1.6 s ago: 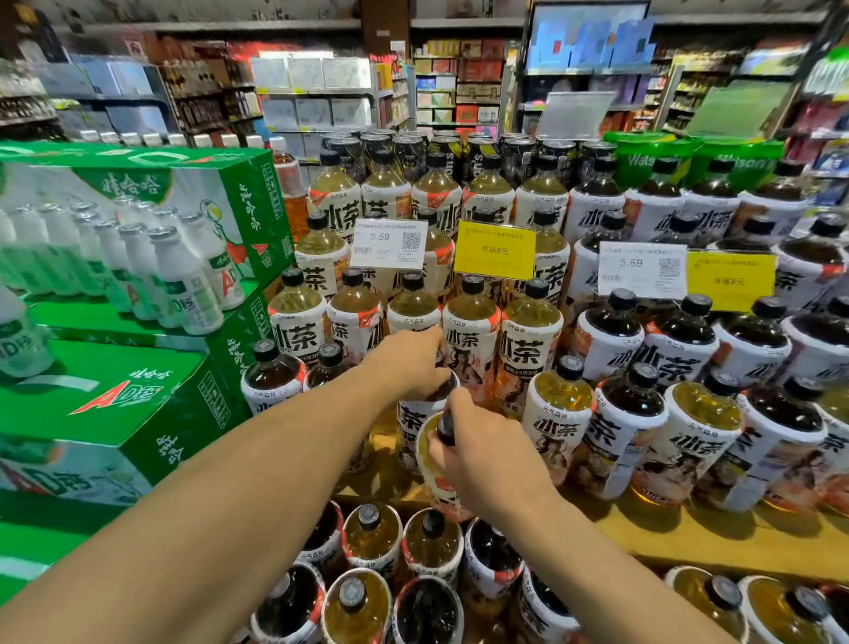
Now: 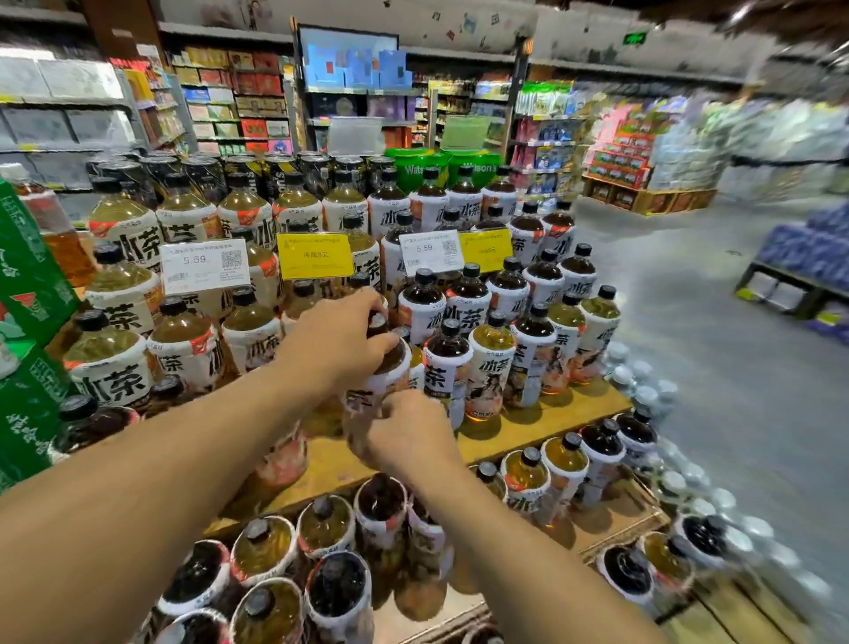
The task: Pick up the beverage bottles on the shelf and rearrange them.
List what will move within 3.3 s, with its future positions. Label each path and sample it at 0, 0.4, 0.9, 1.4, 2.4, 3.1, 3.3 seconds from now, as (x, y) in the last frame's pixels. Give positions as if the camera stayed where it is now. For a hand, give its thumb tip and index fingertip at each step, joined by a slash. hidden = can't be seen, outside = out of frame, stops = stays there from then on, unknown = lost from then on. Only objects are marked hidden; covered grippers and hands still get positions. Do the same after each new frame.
dark iced tea bottle: (375, 388) (479, 412) (553, 387) (560, 390) (492, 362) stops
yellow iced tea bottle: (488, 367) (488, 367) (488, 367) (509, 379) (397, 432) (356, 406) (348, 409)
left hand: (401, 330)/(383, 313) (516, 350)/(494, 335) (508, 332)/(495, 303) (525, 336)/(505, 324) (399, 364)/(374, 366) (356, 354)/(328, 352) (347, 352)/(322, 352)
right hand: (351, 424)/(371, 442) (487, 416)/(508, 357) (535, 384)/(562, 351) (545, 396)/(575, 361) (483, 365)/(508, 356) (471, 364)/(489, 347) (469, 372)/(486, 352)

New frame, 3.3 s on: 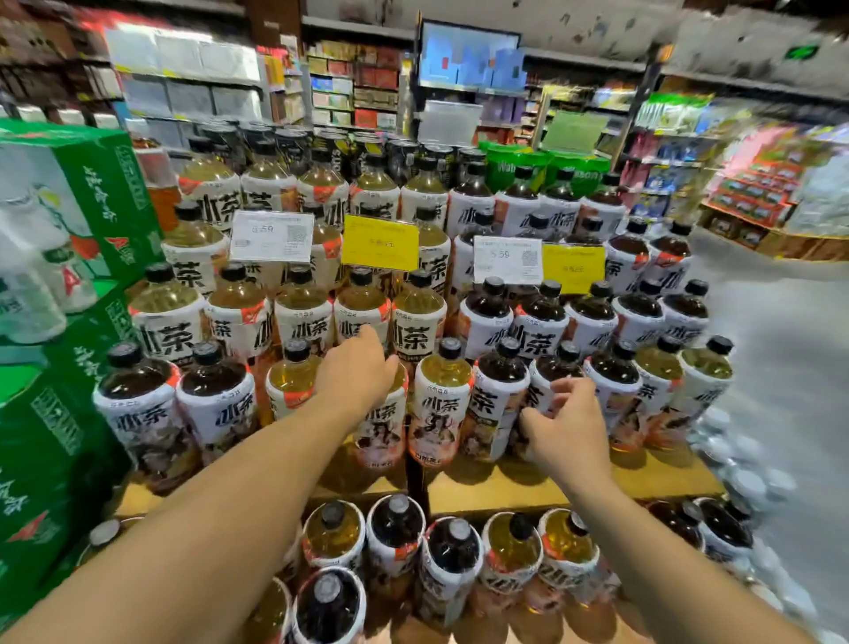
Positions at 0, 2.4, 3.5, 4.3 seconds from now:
yellow iced tea bottle: (646, 392) hidden (213, 423) (208, 389)
dark iced tea bottle: (219, 402) hidden (139, 451) (332, 427)

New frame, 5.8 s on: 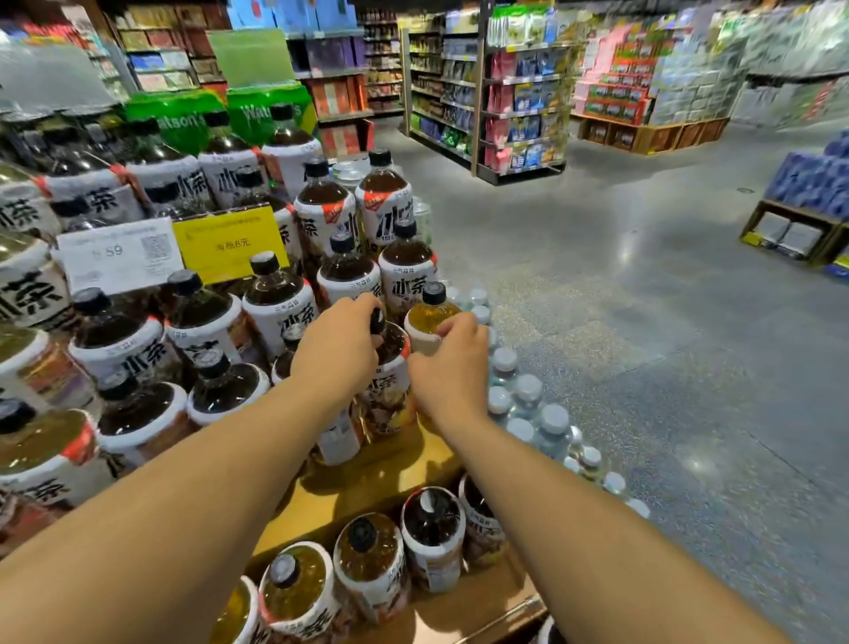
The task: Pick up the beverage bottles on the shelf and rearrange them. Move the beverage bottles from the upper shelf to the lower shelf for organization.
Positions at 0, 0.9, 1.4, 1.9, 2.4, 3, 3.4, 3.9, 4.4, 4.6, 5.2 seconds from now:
dark iced tea bottle: (385, 376) (389, 398) (374, 369) stops
yellow iced tea bottle: (431, 339) (451, 377) (97, 521) outside outside outside outside outside outside outside outside
dark iced tea bottle: outside outside outside outside outside outside outside outside outside outside (2, 586)
left hand: (372, 332)/(376, 306) (408, 346)/(410, 294) (149, 465)/(155, 360) outside outside outside outside outside outside outside outside
right hand: (417, 351)/(440, 327) (412, 366)/(455, 317) (58, 481)/(187, 365) outside outside outside outside outside outside outside outside/(71, 450)

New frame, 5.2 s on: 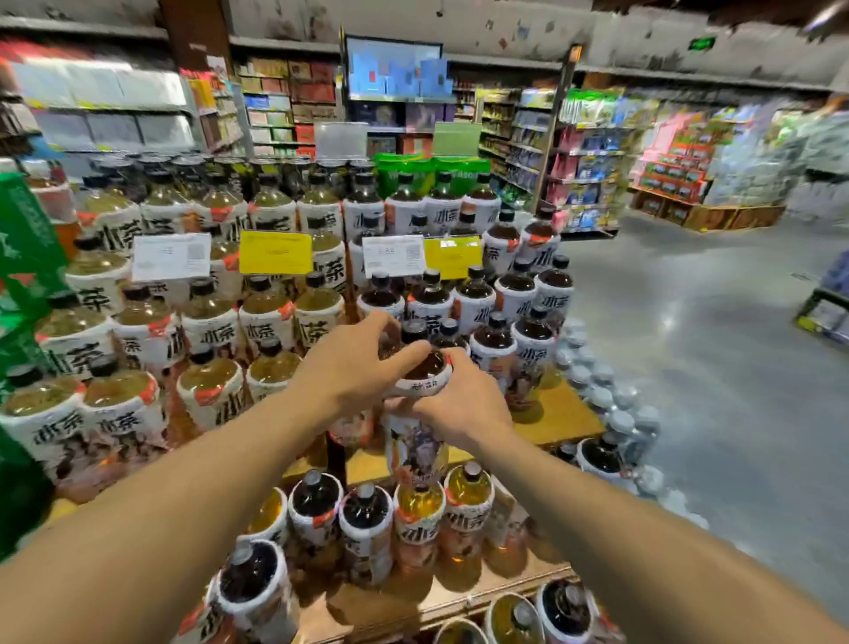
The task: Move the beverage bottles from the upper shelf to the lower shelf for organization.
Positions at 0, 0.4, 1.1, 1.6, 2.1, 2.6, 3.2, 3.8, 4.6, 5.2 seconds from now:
dark iced tea bottle: (417, 405) (538, 386) (581, 364) (572, 360) stops
yellow iced tea bottle: (467, 507) (467, 507) (467, 507) (467, 507) (467, 507) (467, 507) (473, 513) (470, 543) (358, 566) (313, 565)
dark iced tea bottle: (257, 588) (257, 588) (257, 588) (257, 588) (257, 588) (257, 588) (257, 588) (257, 588) (261, 604) (273, 600)
left hand: (428, 341)/(398, 339) (477, 335)/(451, 365) (471, 351)/(448, 376) (427, 376)/(408, 406) (387, 484)/(380, 480) (465, 484)/(458, 473) (491, 472)/(473, 460) (482, 493)/(465, 477) (257, 544)/(239, 525) (245, 575)/(246, 546)
right hand: (386, 400)/(435, 349) (520, 370)/(560, 342) (567, 350)/(603, 339) (565, 363)/(594, 343) (550, 427)/(549, 417) (552, 462)/(559, 453) (547, 459)/(558, 451) (489, 517)/(477, 471) (318, 596)/(338, 521) (264, 584)/(299, 495)

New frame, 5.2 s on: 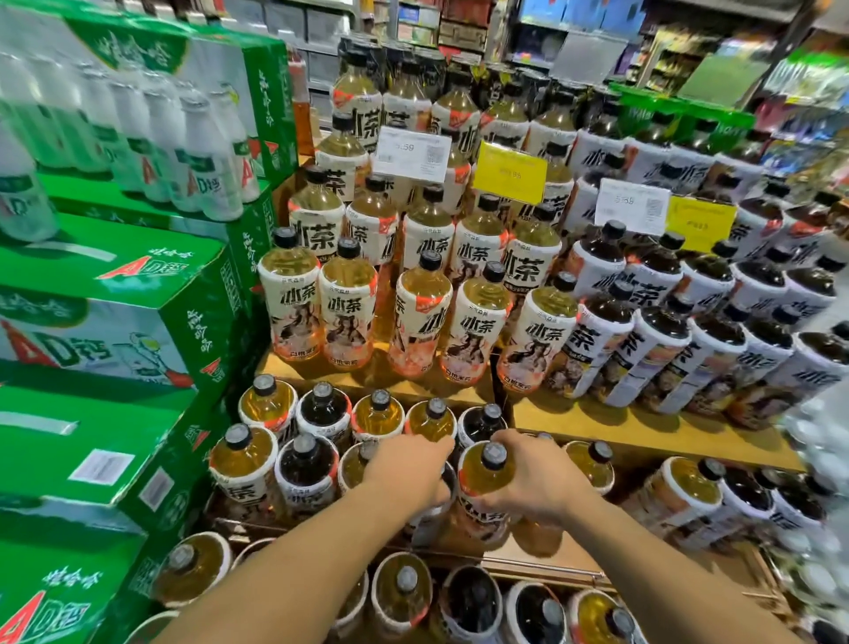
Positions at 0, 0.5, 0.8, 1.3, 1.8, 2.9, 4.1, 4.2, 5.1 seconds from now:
yellow iced tea bottle: (486, 491) (477, 483) (468, 483) (442, 471) hidden (461, 498) (489, 505) (493, 503) (511, 511)
dark iced tea bottle: (427, 505) (429, 515) (430, 519) (436, 535) (473, 535) (637, 514) (618, 491) stops
left hand: (439, 479)/(438, 453) (448, 509)/(450, 476) (450, 510)/(439, 489) (465, 510)/(440, 501) (508, 490)/(484, 482) (474, 511)/(463, 445) (487, 531)/(464, 447) (488, 530)/(463, 449) (492, 505)/(462, 444)
right hand: (468, 496)/(491, 425) (457, 486)/(488, 422) (448, 481)/(477, 428) (431, 488)/(439, 451) (463, 493)/(460, 478) (636, 516)/(661, 464) (622, 495)/(654, 457) (633, 497)/(655, 459) (741, 482)/(779, 485)

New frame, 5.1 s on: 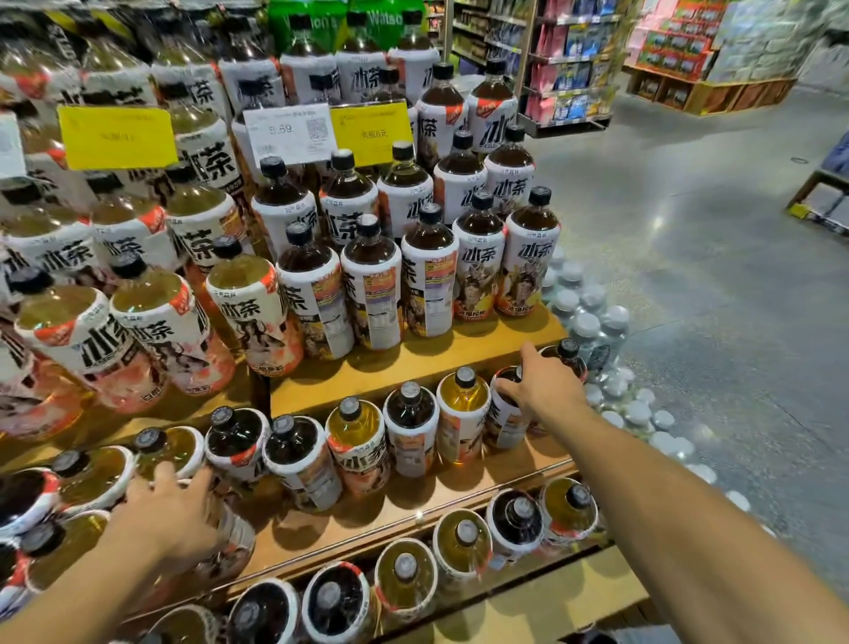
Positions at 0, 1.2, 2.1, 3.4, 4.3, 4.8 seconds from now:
yellow iced tea bottle: (212, 531) (173, 543) (156, 558) stops
dark iced tea bottle: (508, 406) (303, 482) (9, 453) outside (68, 455) (205, 470)
left hand: (232, 520)/(203, 464) (171, 521)/(169, 456) outside outside outside outside
right hand: (497, 377)/(528, 365) (247, 429)/(283, 404) outside outside outside/(22, 368) (143, 410)/(192, 393)

